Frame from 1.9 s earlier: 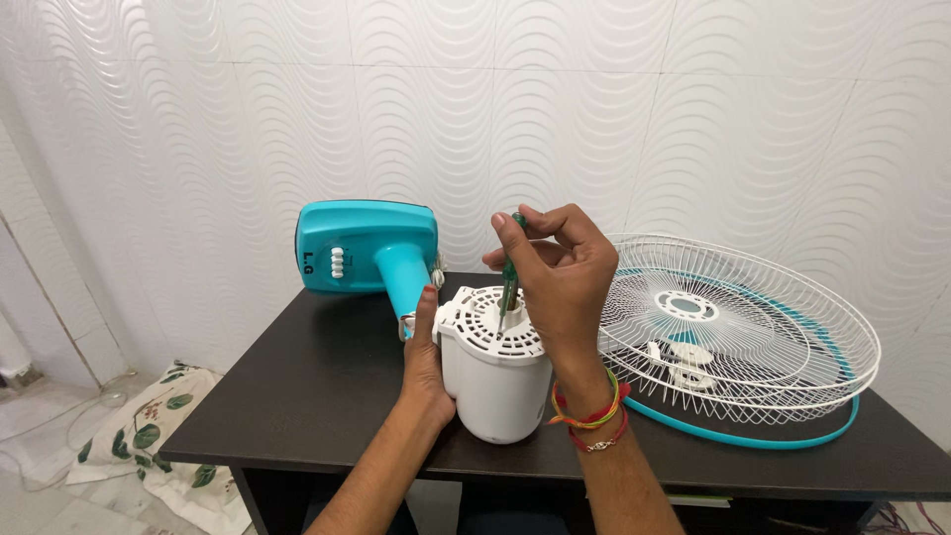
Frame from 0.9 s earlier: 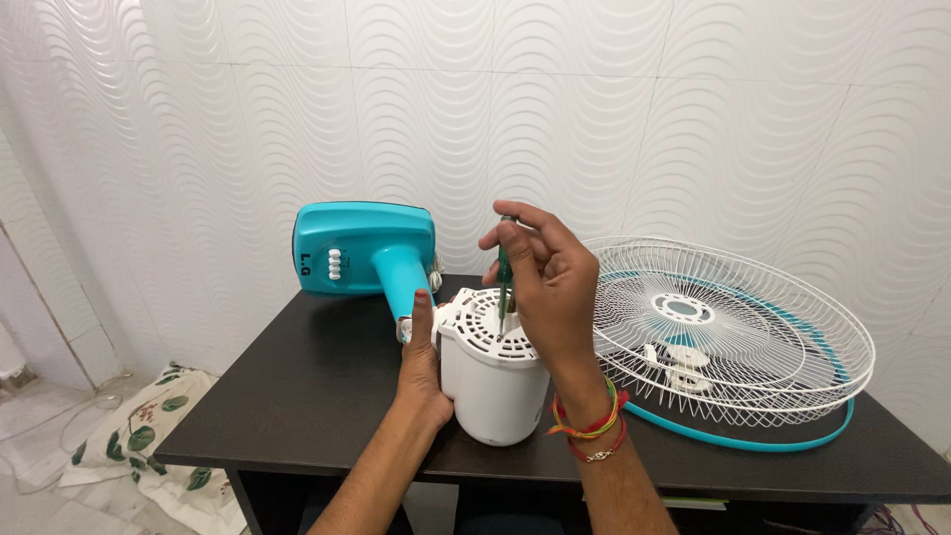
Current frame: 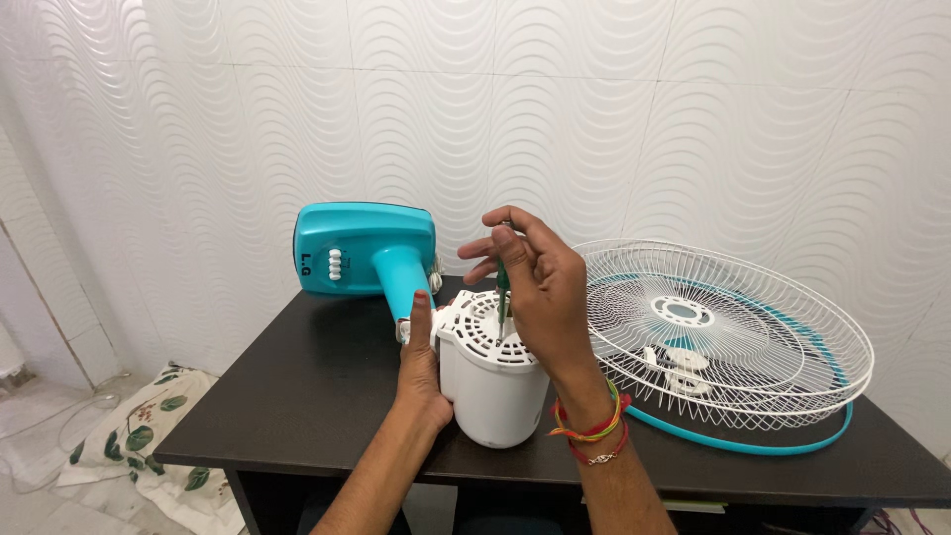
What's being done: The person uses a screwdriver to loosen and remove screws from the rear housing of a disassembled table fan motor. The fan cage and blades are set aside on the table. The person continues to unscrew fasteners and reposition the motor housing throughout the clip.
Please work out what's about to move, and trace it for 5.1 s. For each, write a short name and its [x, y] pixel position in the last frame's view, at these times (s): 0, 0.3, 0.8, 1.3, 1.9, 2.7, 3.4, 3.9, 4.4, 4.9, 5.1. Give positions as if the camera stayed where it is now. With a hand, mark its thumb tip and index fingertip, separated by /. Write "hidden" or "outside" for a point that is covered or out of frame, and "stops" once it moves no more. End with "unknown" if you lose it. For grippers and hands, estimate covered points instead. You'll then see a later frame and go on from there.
right hand: [499, 230]/[482, 220] [510, 229]/[495, 222] [509, 227]/[498, 220] [499, 230]/[506, 214] [512, 229]/[502, 213] [498, 238]/[504, 212] [502, 232]/[511, 212] [499, 236]/[518, 215] [513, 231]/[514, 220] [492, 239]/[509, 220] [501, 235]/[516, 212]

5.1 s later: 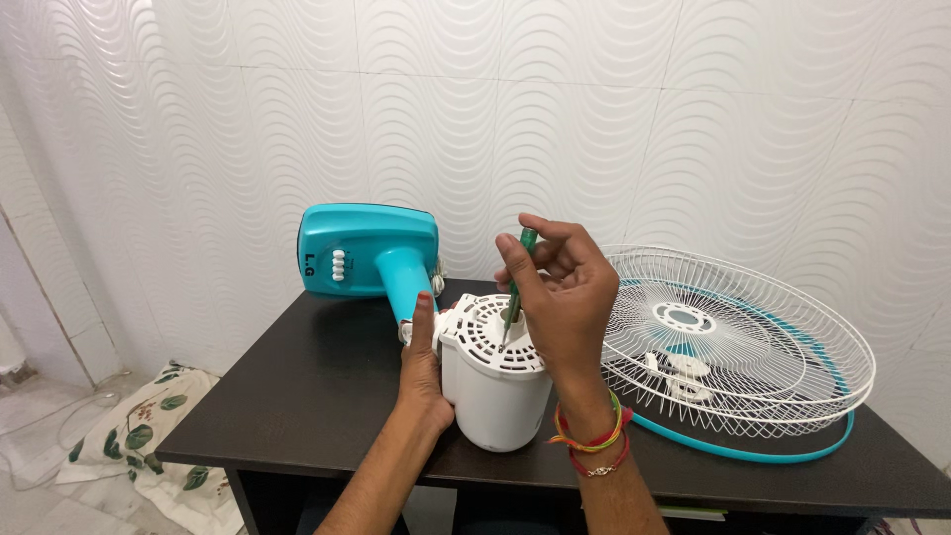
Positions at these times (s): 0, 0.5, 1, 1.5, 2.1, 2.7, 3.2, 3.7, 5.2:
green-handled screwdriver: [517, 285] [512, 285] [512, 284] [509, 283] [508, 284] [511, 286] [495, 299] [520, 272] [514, 278]
left hand: [425, 301]/[455, 315] [425, 301]/[451, 314] [423, 300]/[453, 313] [426, 303]/[451, 313] [425, 302]/[452, 314] [425, 302]/[452, 312] [424, 300]/[453, 312] [419, 311]/[440, 323] [426, 313]/[436, 326]
right hand: [504, 241]/[520, 218] [513, 237]/[496, 219] [499, 243]/[510, 217] [513, 239]/[496, 219] [498, 244]/[506, 216] [503, 242]/[508, 224] [493, 256]/[486, 237] [531, 235]/[525, 211] [524, 238]/[509, 217]

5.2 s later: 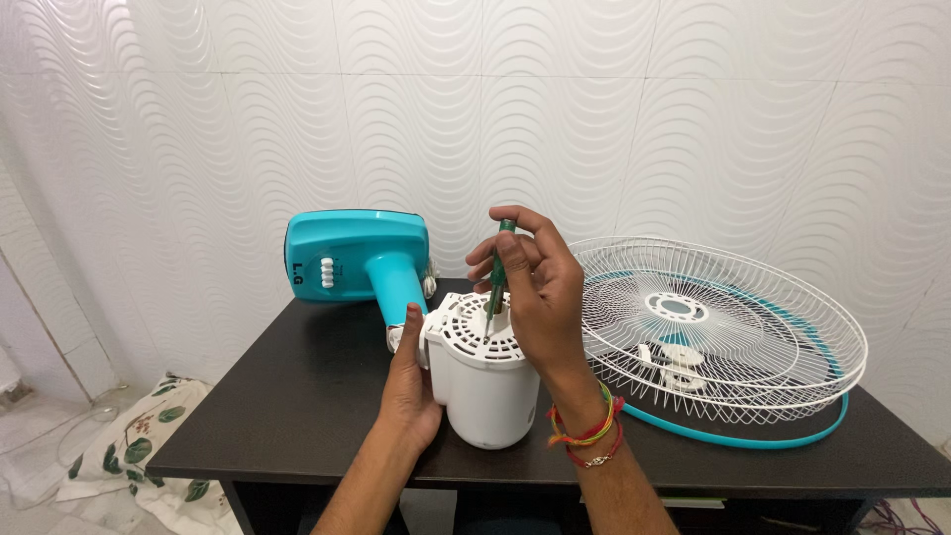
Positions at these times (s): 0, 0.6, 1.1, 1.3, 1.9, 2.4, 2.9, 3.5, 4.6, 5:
left hand: [414, 315]/[428, 328] [411, 312]/[439, 313] [414, 311]/[426, 319] [413, 312]/[425, 320] [411, 311]/[434, 314] [413, 308]/[436, 310] [413, 306]/[439, 304] [405, 307]/[434, 304] stops
right hand: [505, 235]/[490, 215] [506, 234]/[494, 213] [500, 236]/[481, 208] [498, 235]/[486, 211] [482, 236]/[488, 208] [494, 240]/[480, 212] [492, 231]/[502, 211] [487, 235]/[488, 210] [471, 251]/[483, 207] [477, 249]/[476, 213]

